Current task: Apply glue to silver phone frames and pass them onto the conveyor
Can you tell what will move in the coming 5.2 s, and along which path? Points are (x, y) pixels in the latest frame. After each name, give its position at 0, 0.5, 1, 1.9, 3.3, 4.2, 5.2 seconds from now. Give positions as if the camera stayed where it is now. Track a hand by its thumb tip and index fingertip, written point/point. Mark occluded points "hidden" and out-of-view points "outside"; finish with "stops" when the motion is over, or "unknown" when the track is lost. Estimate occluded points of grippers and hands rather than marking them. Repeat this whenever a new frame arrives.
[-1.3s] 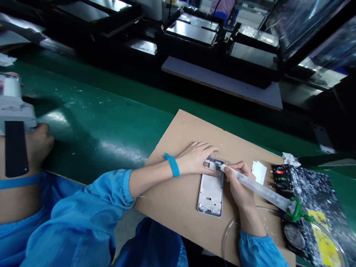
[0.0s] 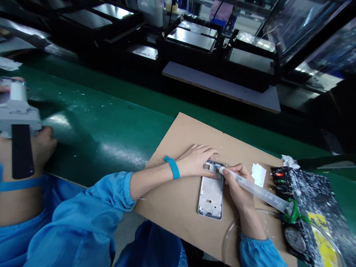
silver phone frame: (211, 191) (211, 191) (211, 190) (211, 191) (211, 190) (211, 190) (209, 144)
left hand: (218, 176)/(218, 157) (218, 176)/(218, 157) (217, 175)/(218, 157) (218, 176)/(218, 157) (218, 176)/(218, 156) (217, 176)/(218, 156) (203, 132)/(198, 112)
right hand: (222, 168)/(227, 173) (223, 167)/(228, 173) (222, 167)/(227, 172) (222, 167)/(226, 172) (221, 167)/(225, 171) (221, 167)/(225, 171) (238, 162)/(233, 168)

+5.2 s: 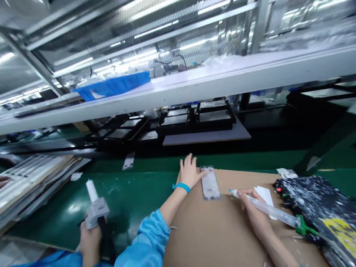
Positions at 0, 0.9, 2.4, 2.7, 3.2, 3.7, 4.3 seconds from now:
silver phone frame: (210, 183) (221, 154) stops
silver phone frame: (129, 161) (129, 161) (235, 227) stops
left hand: (207, 175)/(198, 160) (141, 165)/(124, 165) (234, 226)/(229, 199) (235, 221)/(227, 201) stops
right hand: (237, 191)/(240, 199) (236, 190)/(238, 196) (237, 194)/(244, 201) (238, 200)/(245, 205) stops

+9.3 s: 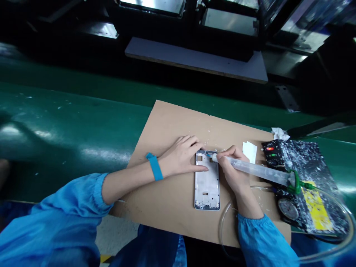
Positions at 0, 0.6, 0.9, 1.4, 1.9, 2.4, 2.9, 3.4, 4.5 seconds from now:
silver phone frame: (207, 180) (206, 181) (206, 180) (206, 180) (206, 180) (206, 181) (206, 181) (206, 181) (185, 64)
clear glue syringe with green cap: (253, 169) (253, 170) (252, 169) (252, 169) (252, 169) (252, 169) (252, 169) (254, 169) (261, 166)
left hand: (209, 172)/(203, 152) (208, 171)/(203, 153) (209, 171)/(203, 153) (209, 171)/(203, 153) (208, 171)/(203, 153) (208, 171)/(204, 153) (208, 171)/(204, 153) (208, 171)/(203, 153) (149, 98)/(144, 93)
right hand: (217, 154)/(222, 159) (216, 153)/(222, 159) (215, 153)/(221, 159) (215, 153)/(222, 158) (214, 152)/(222, 158) (215, 151)/(222, 158) (215, 152)/(222, 158) (218, 152)/(224, 158) (242, 143)/(236, 150)

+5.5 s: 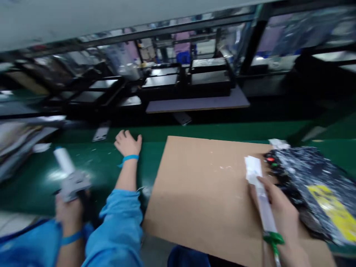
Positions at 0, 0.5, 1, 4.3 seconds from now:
silver phone frame: (101, 132) (101, 132) (116, 126) (223, 194)
clear glue syringe with green cap: (263, 196) (262, 206) (260, 209) hidden
left hand: (140, 136)/(130, 132) (126, 130)/(120, 135) (122, 131)/(108, 131) (221, 184)/(218, 170)

